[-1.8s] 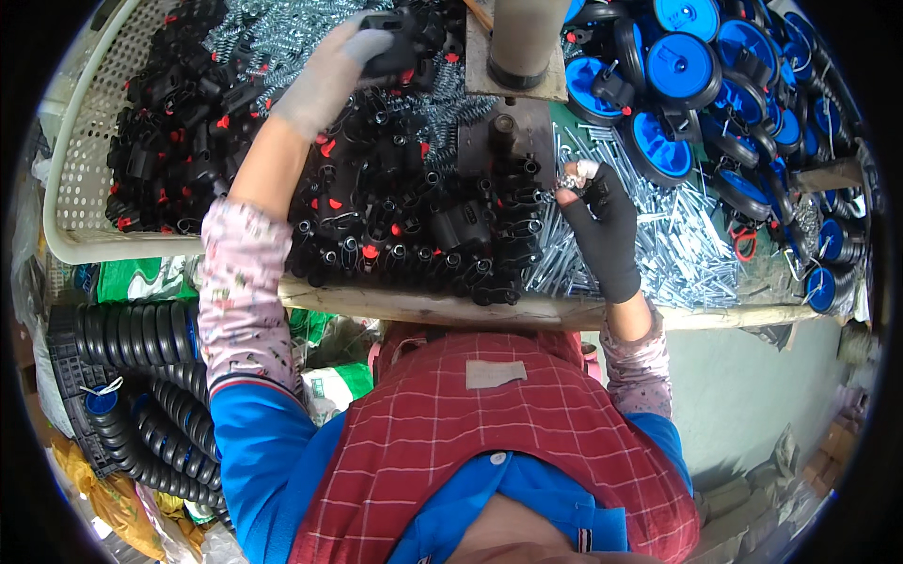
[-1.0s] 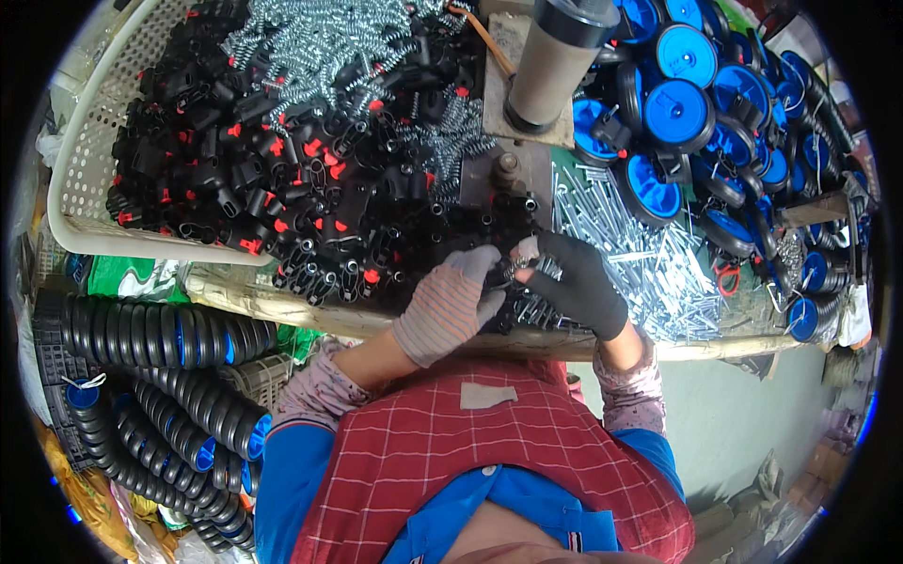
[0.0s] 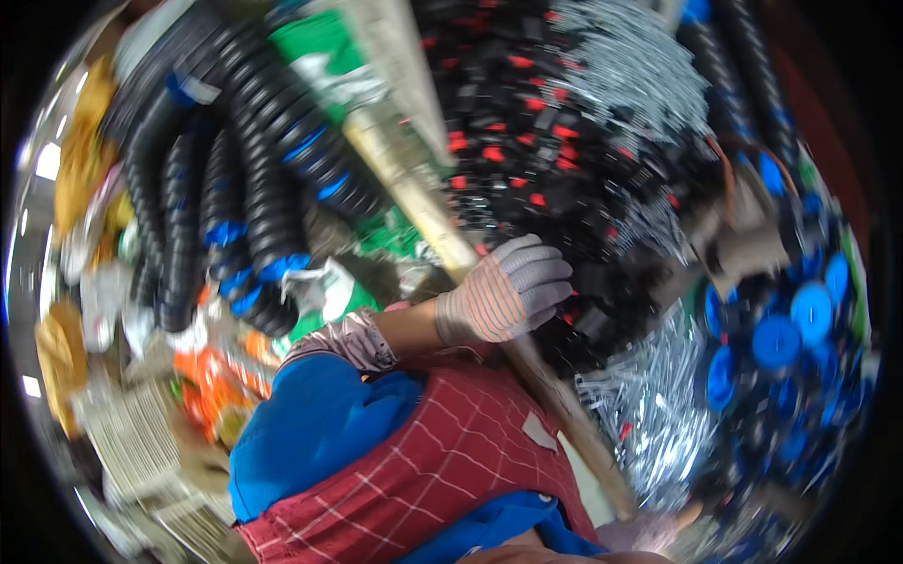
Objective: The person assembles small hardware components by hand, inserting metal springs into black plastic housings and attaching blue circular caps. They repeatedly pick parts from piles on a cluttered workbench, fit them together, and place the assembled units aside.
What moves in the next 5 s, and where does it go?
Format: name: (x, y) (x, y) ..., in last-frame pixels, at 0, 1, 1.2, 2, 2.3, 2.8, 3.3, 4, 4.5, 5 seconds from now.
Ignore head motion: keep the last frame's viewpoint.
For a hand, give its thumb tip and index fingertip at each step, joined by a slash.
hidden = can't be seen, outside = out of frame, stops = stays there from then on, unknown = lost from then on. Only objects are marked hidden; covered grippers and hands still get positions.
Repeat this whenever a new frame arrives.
red-handled scissors: hidden (741, 503) (741, 476) (735, 410) (757, 399) (850, 167) outside (740, 54) (805, 163) (753, 382)
tied string of black and blue wheels: (289, 120) (290, 128) (285, 126) (130, 174) (129, 29) outside outside outside outside (587, 177)
left hand: (539, 314)/(559, 288) (289, 150)/(290, 130) (289, 146)/(286, 129) (83, 179)/(68, 163) unknown
right hand: (736, 442)/(738, 443) (735, 504)/(748, 506) (737, 480)/(751, 483) (721, 406)/(749, 402) (732, 392)/(767, 385) (821, 182)/(840, 154) (724, 22)/(721, 12) (745, 64)/(744, 47) (783, 164)/(798, 144) (755, 369)/(769, 349)

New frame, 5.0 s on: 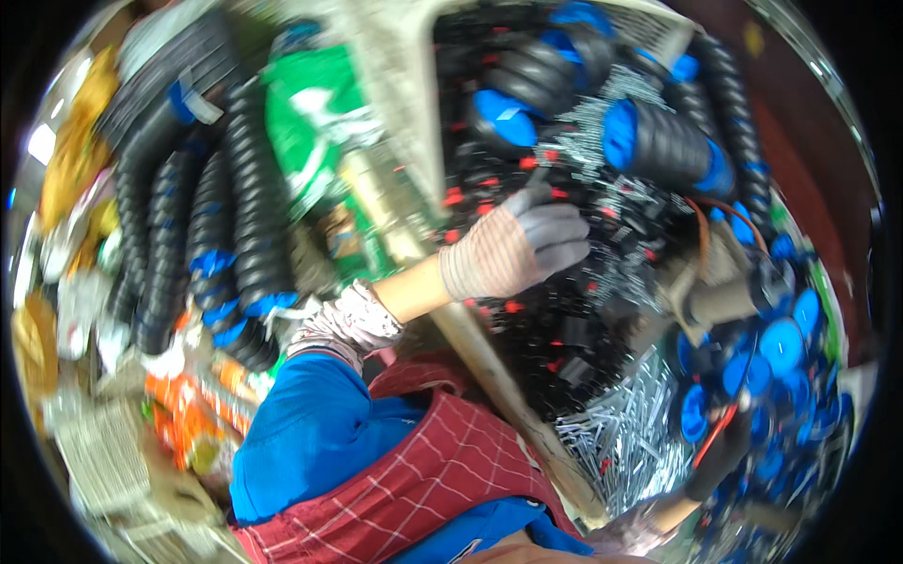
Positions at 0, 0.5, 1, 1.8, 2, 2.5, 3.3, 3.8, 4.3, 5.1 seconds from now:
red-handled scissors: (724, 420) (590, 325) (606, 304) (563, 294) (561, 305) (564, 309) (566, 366) (624, 350) (810, 153) (763, 67)
tied string of black and blue wheels: (137, 197) (137, 197) (137, 197) (131, 163) (140, 155) (76, 146) outside outside (674, 13) (713, 104)
left hand: (555, 258)/(582, 239) (254, 219)/(251, 203) (174, 251)/(165, 241) (166, 150)/(162, 152) (148, 150)/(144, 162) (56, 144)/(55, 147) unknown
right hand: (725, 409)/(738, 391) (583, 327)/(589, 292) (601, 299)/(603, 278) (553, 298)/(576, 275) (551, 314)/(569, 290) (553, 312)/(571, 292) (559, 379)/(568, 340) (622, 369)/(643, 322) (799, 154)/(812, 143) (751, 93)/(748, 86)

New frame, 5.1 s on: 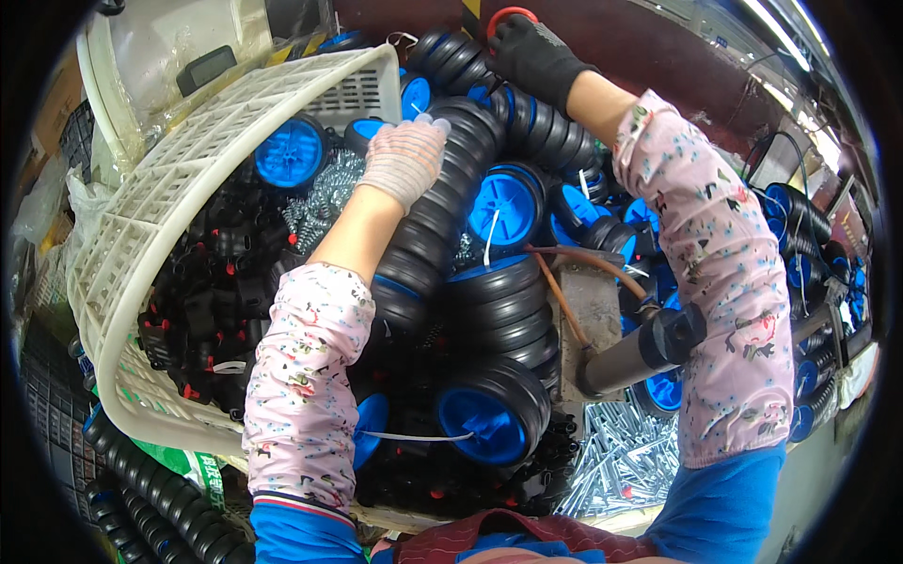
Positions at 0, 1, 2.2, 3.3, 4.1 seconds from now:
red-handled scissors: (502, 24) (722, 235) hidden hidden hidden
tied string of black and blue wheels: (473, 416) (473, 416) (400, 397) hidden hidden
tied string of black and blue wheels: (473, 120) (497, 132) (406, 208) stops
white tie strap: (416, 437) (416, 437) (416, 437) hidden (393, 273)
left hand: (436, 145)/(436, 136) (462, 163)/(453, 159) (377, 427)/(310, 416) (301, 294)/(277, 274) (400, 360)/(383, 321)
right hand: (506, 65)/(498, 60) (729, 252)/(738, 217) (252, 355)/(259, 323) (331, 122)/(320, 99) (362, 285)/(348, 259)

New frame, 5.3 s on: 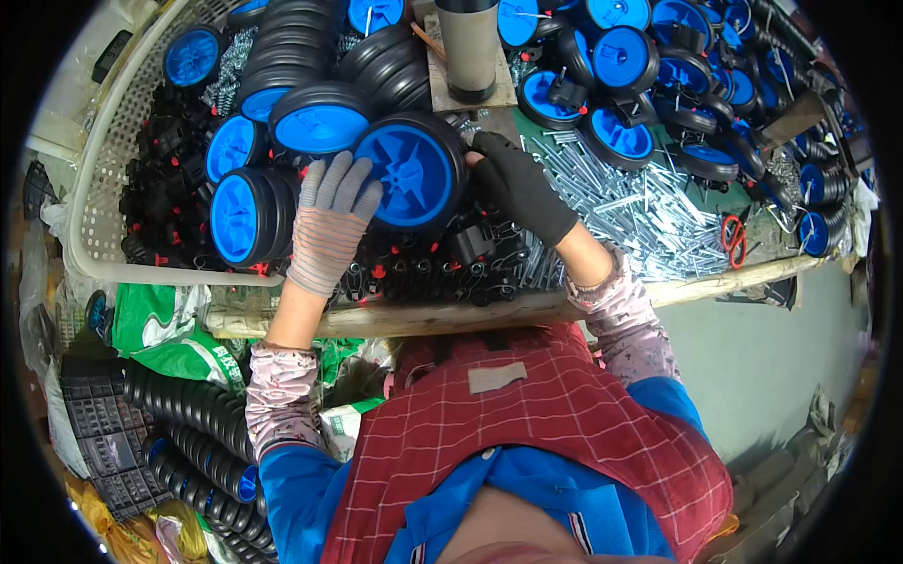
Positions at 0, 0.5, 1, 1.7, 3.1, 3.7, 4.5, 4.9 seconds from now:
black wheel with blue hub: (406, 173) (401, 240) (332, 148) (249, 184) (515, 222) (552, 246) (560, 122) (551, 134)
black wheel with blue hub: hidden (441, 232) (383, 141) (377, 141) (382, 154) stops
black plastic housing with red tab: hidden hidden hidden hidden hidden hidden (558, 192) (478, 151)
metal axle pin: hidden hidden hidden hidden hidden hidden (552, 98) (526, 124)
left hand: (364, 206)/(373, 186) (357, 246)/(360, 238) (364, 185)/(336, 162) (292, 228)/(195, 215) (504, 223)/(515, 217) (531, 240)/(546, 229) (556, 218)/(537, 174) (503, 142)/(489, 148)
right hand: (472, 162)/(473, 147) (412, 162)/(378, 123) (408, 123)/(370, 87) (361, 210)/(343, 168) (526, 241)/(508, 210) (562, 338)/(524, 252) (580, 138)/(569, 134) (567, 139)/(570, 131)

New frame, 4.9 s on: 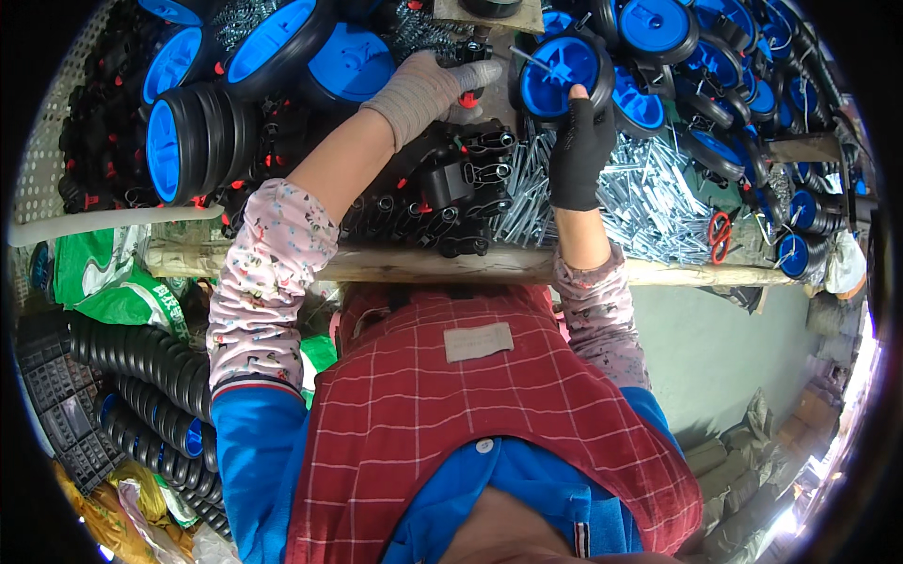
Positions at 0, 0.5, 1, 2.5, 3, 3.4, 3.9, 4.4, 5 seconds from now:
black wheel with blue hub: (563, 76) (522, 58) (612, 31) hidden hidden hidden hidden hidden hidden
black wheel with blue hub: (278, 45) (278, 45) (286, 33) (610, 113) (579, 70) (567, 73) (521, 61) (647, 39) hidden
black wheel with blue hub: (350, 65) (350, 65) (350, 65) (350, 65) (350, 65) (350, 65) (350, 65) (350, 65) (340, 111)
black plastic housing with red tab: (468, 78) (470, 77) (605, 37) hidden hidden hidden hidden hidden hidden
black plastic housing with red tab: hidden hidden hidden hidden (555, 153) (469, 75) (475, 78) hidden hidden
metal axle pin: (532, 59) (446, 47) hidden hidden hidden hidden hidden hidden hidden
metal axle pin: hidden hidden hidden (559, 126) (568, 38) (531, 55) (443, 53) hidden hidden
left hand: (502, 72)/(481, 77) (501, 69)/(481, 76) (326, 61)/(298, 31) (463, 196)/(454, 144) (556, 199)/(540, 138) (491, 73)/(476, 80) (494, 82)/(479, 84) (359, 42)/(295, 4) (303, 64)/(319, 56)
right hand: (578, 87)/(580, 79) (505, 78)/(532, 56) (649, 35)/(649, 29) (618, 141)/(626, 127) (613, 96)/(588, 83) (580, 85)/(579, 82) (496, 85)/(529, 59) (611, 47)/(605, 39) (581, 67)/(579, 61)

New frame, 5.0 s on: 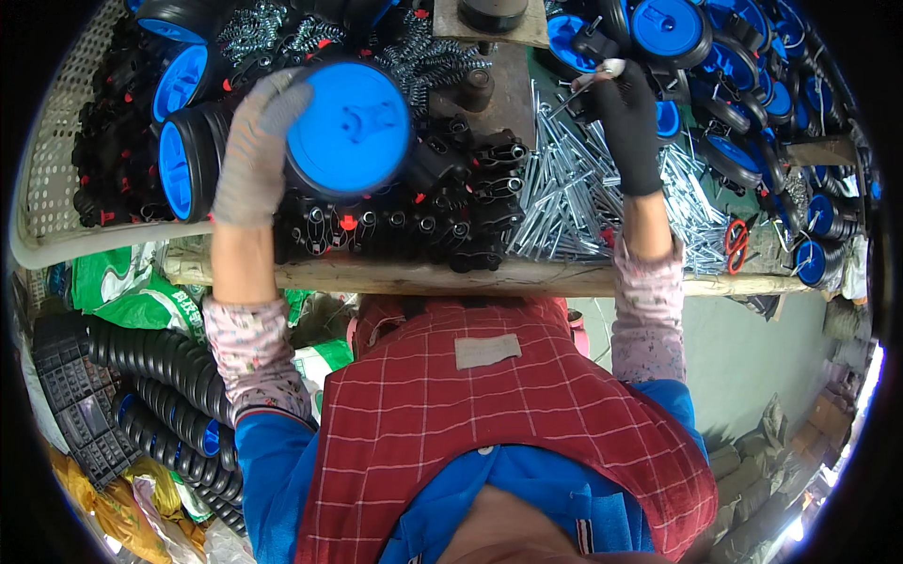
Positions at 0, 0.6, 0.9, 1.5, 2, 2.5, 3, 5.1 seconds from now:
black wheel with blue hub: (347, 128) (436, 142) (604, 120) (567, 74) (574, 86) (550, 64) hidden hidden
black wheel with blue hub: (178, 171) (178, 171) (178, 171) (178, 171) (178, 171) (178, 171) (173, 156) (588, 77)
black plastic housing with red tab: hidden hidden (441, 159) (548, 150) (478, 79) (487, 94) hidden hidden
metal axle pin: (573, 97) (558, 129) (550, 148) (555, 55) (529, 74) (466, 65) hidden hidden
left hand: (306, 84)/(323, 74) (391, 94)/(427, 84) (447, 176)/(419, 128) (544, 189)/(523, 139) (504, 79)/(486, 82) (461, 141)/(433, 96) (216, 153)/(182, 157) (509, 115)/(489, 96)
right hand: (593, 74)/(590, 67) (457, 214)/(433, 114) (609, 160)/(623, 133) (600, 93)/(580, 79) (574, 98)/(585, 86) (530, 86)/(566, 50) (583, 68)/(571, 49) (598, 97)/(595, 96)

